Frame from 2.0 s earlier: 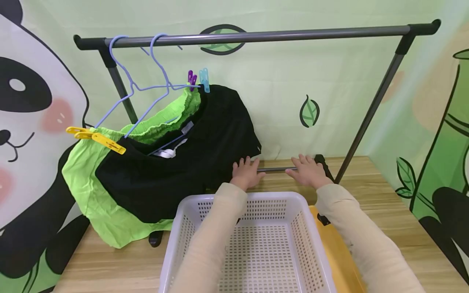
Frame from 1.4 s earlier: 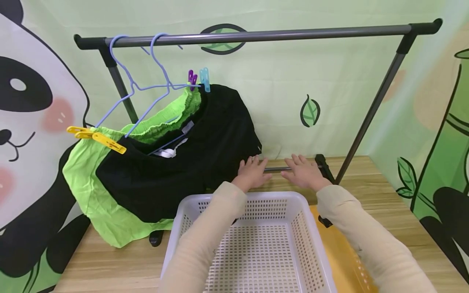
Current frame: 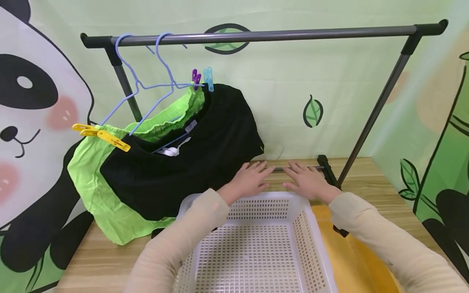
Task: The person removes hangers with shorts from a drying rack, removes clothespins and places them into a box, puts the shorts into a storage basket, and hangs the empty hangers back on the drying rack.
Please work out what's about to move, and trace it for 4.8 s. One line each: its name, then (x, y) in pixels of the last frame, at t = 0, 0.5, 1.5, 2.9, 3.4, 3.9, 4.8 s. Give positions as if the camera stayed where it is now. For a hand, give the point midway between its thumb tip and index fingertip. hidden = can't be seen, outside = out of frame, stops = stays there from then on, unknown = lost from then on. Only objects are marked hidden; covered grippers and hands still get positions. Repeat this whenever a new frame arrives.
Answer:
left hand: (267, 173) (261, 177) (247, 176) (223, 161) (211, 156) (195, 150) (162, 141)

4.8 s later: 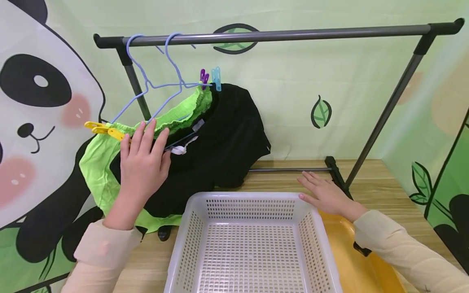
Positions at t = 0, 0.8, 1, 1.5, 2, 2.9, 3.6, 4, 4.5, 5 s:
blue wire hanger: (181, 85) (181, 85) (181, 85) (181, 85) (181, 85) (182, 85) (185, 86) (185, 86) (190, 85) (191, 85)
light blue clothespin: (217, 79) (217, 79) (217, 79) (217, 79) (217, 79) (220, 77) (220, 81) (220, 82) (226, 82) (228, 80)
yellow clothespin: (117, 134) (117, 134) (117, 134) (117, 134) (117, 134) (128, 136) (124, 134) (121, 131) (126, 130) (129, 131)
left hand: (170, 140) (157, 146) (152, 148) (142, 152) (133, 150) (133, 143) (125, 143) (121, 138) (127, 135) (132, 140)

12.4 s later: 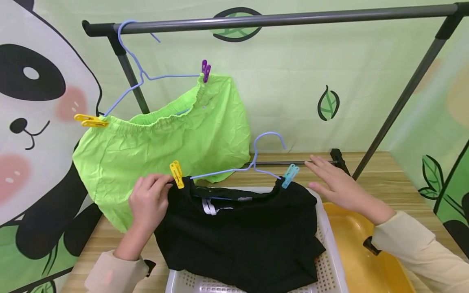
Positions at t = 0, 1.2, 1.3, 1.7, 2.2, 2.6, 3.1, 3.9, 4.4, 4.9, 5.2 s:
blue wire hanger: (254, 166) (255, 172) (255, 172) (255, 174) (254, 174) (253, 174) (252, 175) (250, 180) (248, 178) stops
light blue clothespin: (290, 176) (289, 182) (289, 182) (289, 184) (289, 185) (288, 185) (288, 186) (288, 194) (290, 191) (295, 189) (297, 188)
right hand: (299, 172) (283, 174) (284, 174) (284, 173) (285, 177) (286, 179) (287, 180) (288, 187) (291, 185) (296, 183) (299, 182)

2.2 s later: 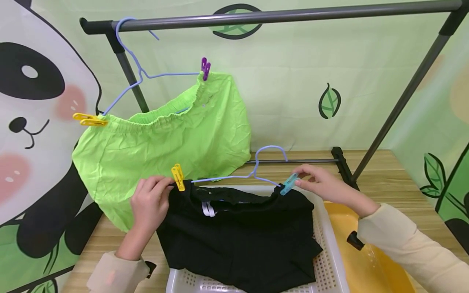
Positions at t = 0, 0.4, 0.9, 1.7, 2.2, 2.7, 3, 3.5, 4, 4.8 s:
blue wire hanger: (254, 173) (253, 173) (252, 174) (251, 178) (249, 177) (248, 175) (248, 175) (248, 181) stops
light blue clothespin: (289, 184) (289, 184) (289, 185) (288, 193) (290, 190) (295, 188) (298, 187) (313, 180) (319, 183) (329, 192)
right hand: (286, 175) (286, 178) (287, 179) (288, 186) (291, 184) (297, 181) (300, 181) (314, 175) (317, 176) (319, 178)

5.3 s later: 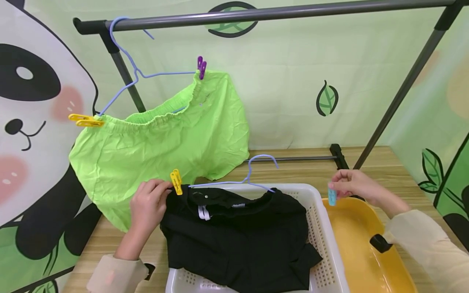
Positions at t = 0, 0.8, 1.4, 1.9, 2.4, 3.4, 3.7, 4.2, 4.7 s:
light blue clothespin: (332, 195) (338, 213) (338, 225) (337, 231) (337, 236) (337, 237) (334, 232) stops
right hand: (319, 181) (323, 198) (322, 209) (321, 215) (320, 219) (319, 219) (319, 219) (319, 217) (322, 210)

